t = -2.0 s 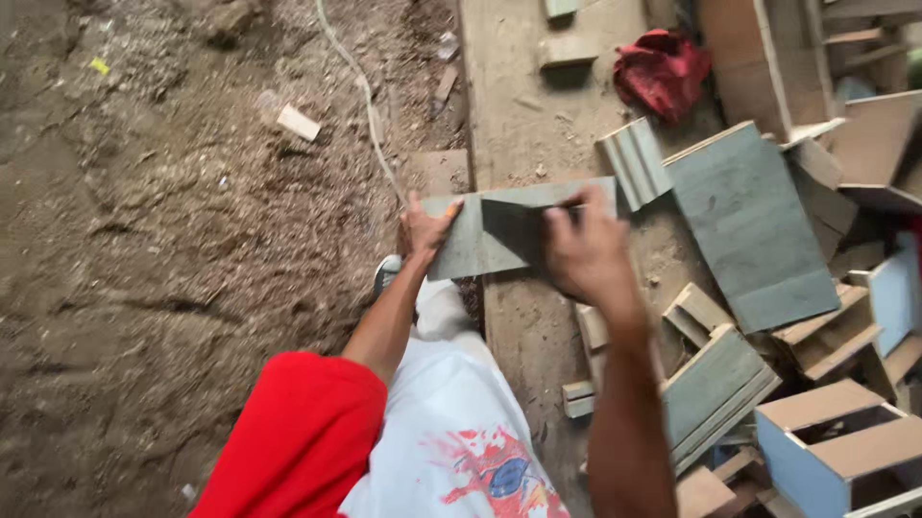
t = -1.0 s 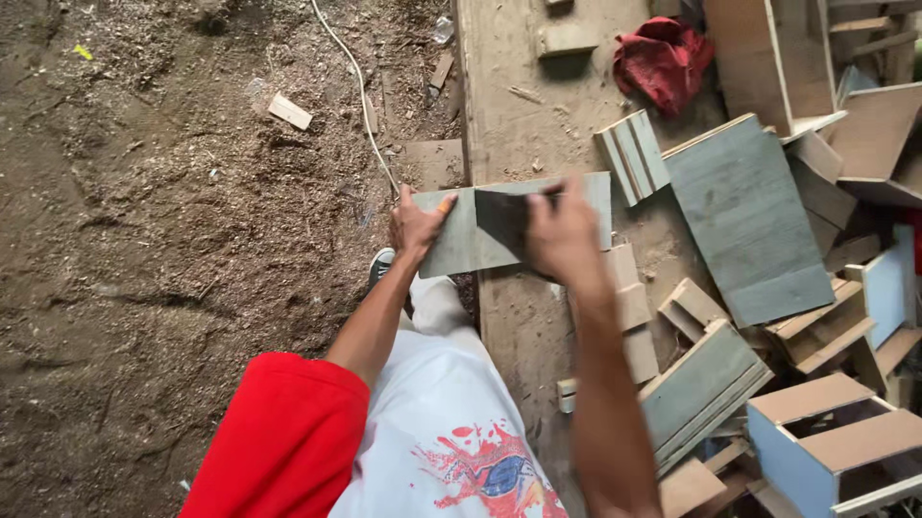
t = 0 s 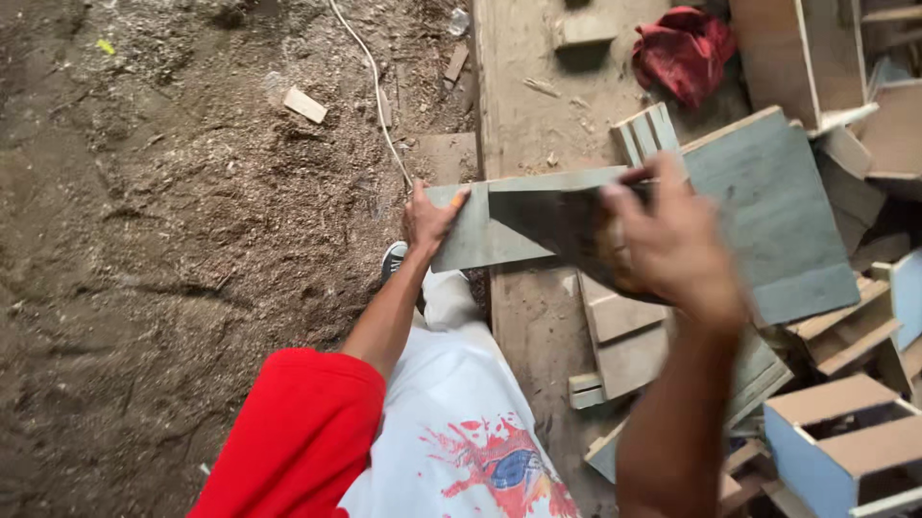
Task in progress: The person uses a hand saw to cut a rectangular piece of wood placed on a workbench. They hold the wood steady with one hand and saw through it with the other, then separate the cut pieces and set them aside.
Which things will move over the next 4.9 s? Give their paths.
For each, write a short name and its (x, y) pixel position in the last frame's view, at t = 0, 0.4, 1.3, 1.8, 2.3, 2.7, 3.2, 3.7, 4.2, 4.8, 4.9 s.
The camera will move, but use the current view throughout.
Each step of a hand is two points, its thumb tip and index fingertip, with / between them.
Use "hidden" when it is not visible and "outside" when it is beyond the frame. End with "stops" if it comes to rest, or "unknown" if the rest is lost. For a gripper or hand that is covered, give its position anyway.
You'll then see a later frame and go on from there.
hand saw with dark blade: (573, 226) (502, 211) (553, 236) (501, 211) (509, 212) (575, 238) (526, 223) (494, 201) (563, 224) (581, 236) (563, 227)
right hand: (606, 200)/(629, 191) (517, 185)/(538, 178) (583, 211)/(600, 206) (515, 195)/(532, 187) (526, 190)/(545, 180) (605, 202)/(627, 196) (545, 183)/(572, 173) (508, 178)/(529, 175) (586, 175)/(607, 172) (627, 195)/(647, 194) (592, 189)/(609, 190)

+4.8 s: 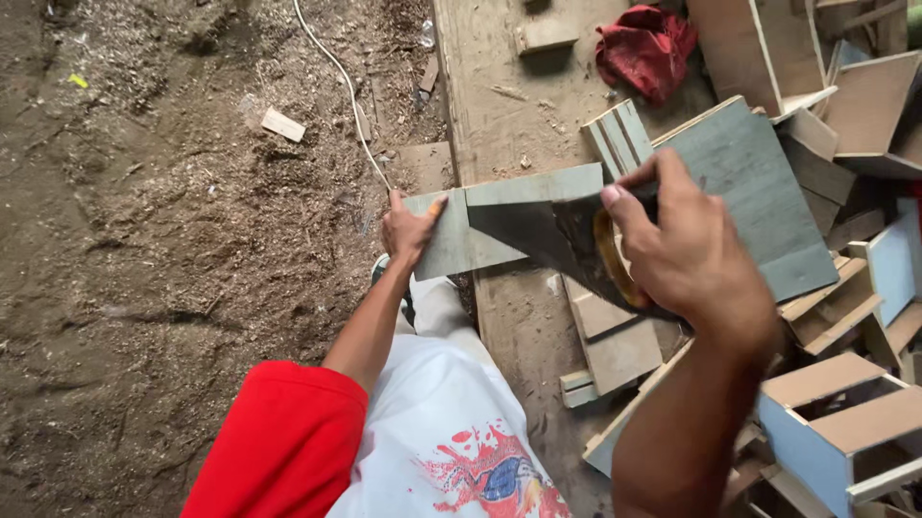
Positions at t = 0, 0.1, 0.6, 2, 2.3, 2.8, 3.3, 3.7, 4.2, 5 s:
hand saw with dark blade: (568, 237) (549, 229) (545, 227) (541, 246) (488, 225) (533, 244) (534, 249) (481, 221) (492, 229) (471, 212)
right hand: (611, 195)/(631, 194) (577, 190)/(594, 190) (570, 189)/(587, 187) (564, 213)/(587, 203) (499, 208)/(518, 203) (558, 209)/(573, 206) (557, 226)/(580, 214) (493, 217)/(511, 210) (511, 212)/(529, 208) (484, 197)/(505, 181)

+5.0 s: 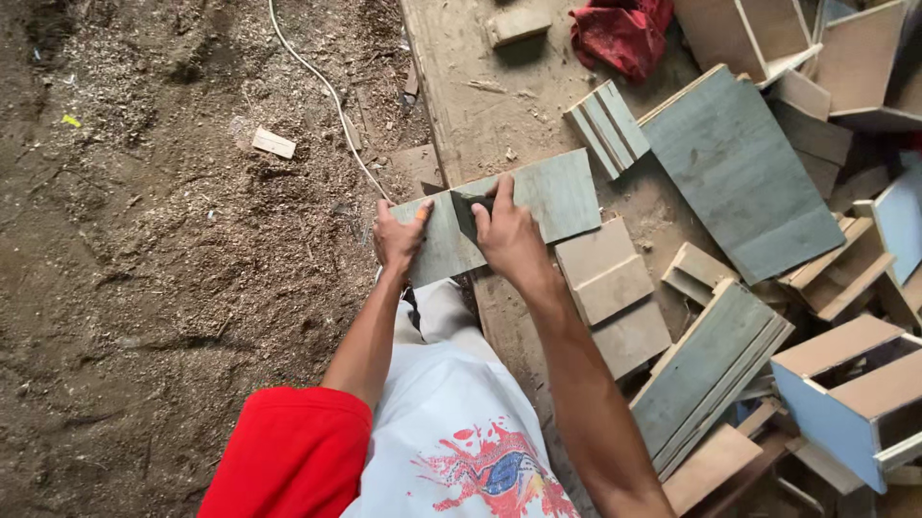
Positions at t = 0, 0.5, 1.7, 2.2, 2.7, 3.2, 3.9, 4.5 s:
hand saw with dark blade: (467, 213) (485, 218) (520, 221) (475, 209) (472, 202) (506, 215) (497, 222) (521, 227)
right hand: (478, 197)/(498, 180) (498, 194)/(521, 177) (540, 185)/(567, 169) (480, 180)/(501, 160) (480, 172)/(513, 147) (519, 176)/(543, 166) (513, 192)/(535, 181) (534, 189)/(563, 176)

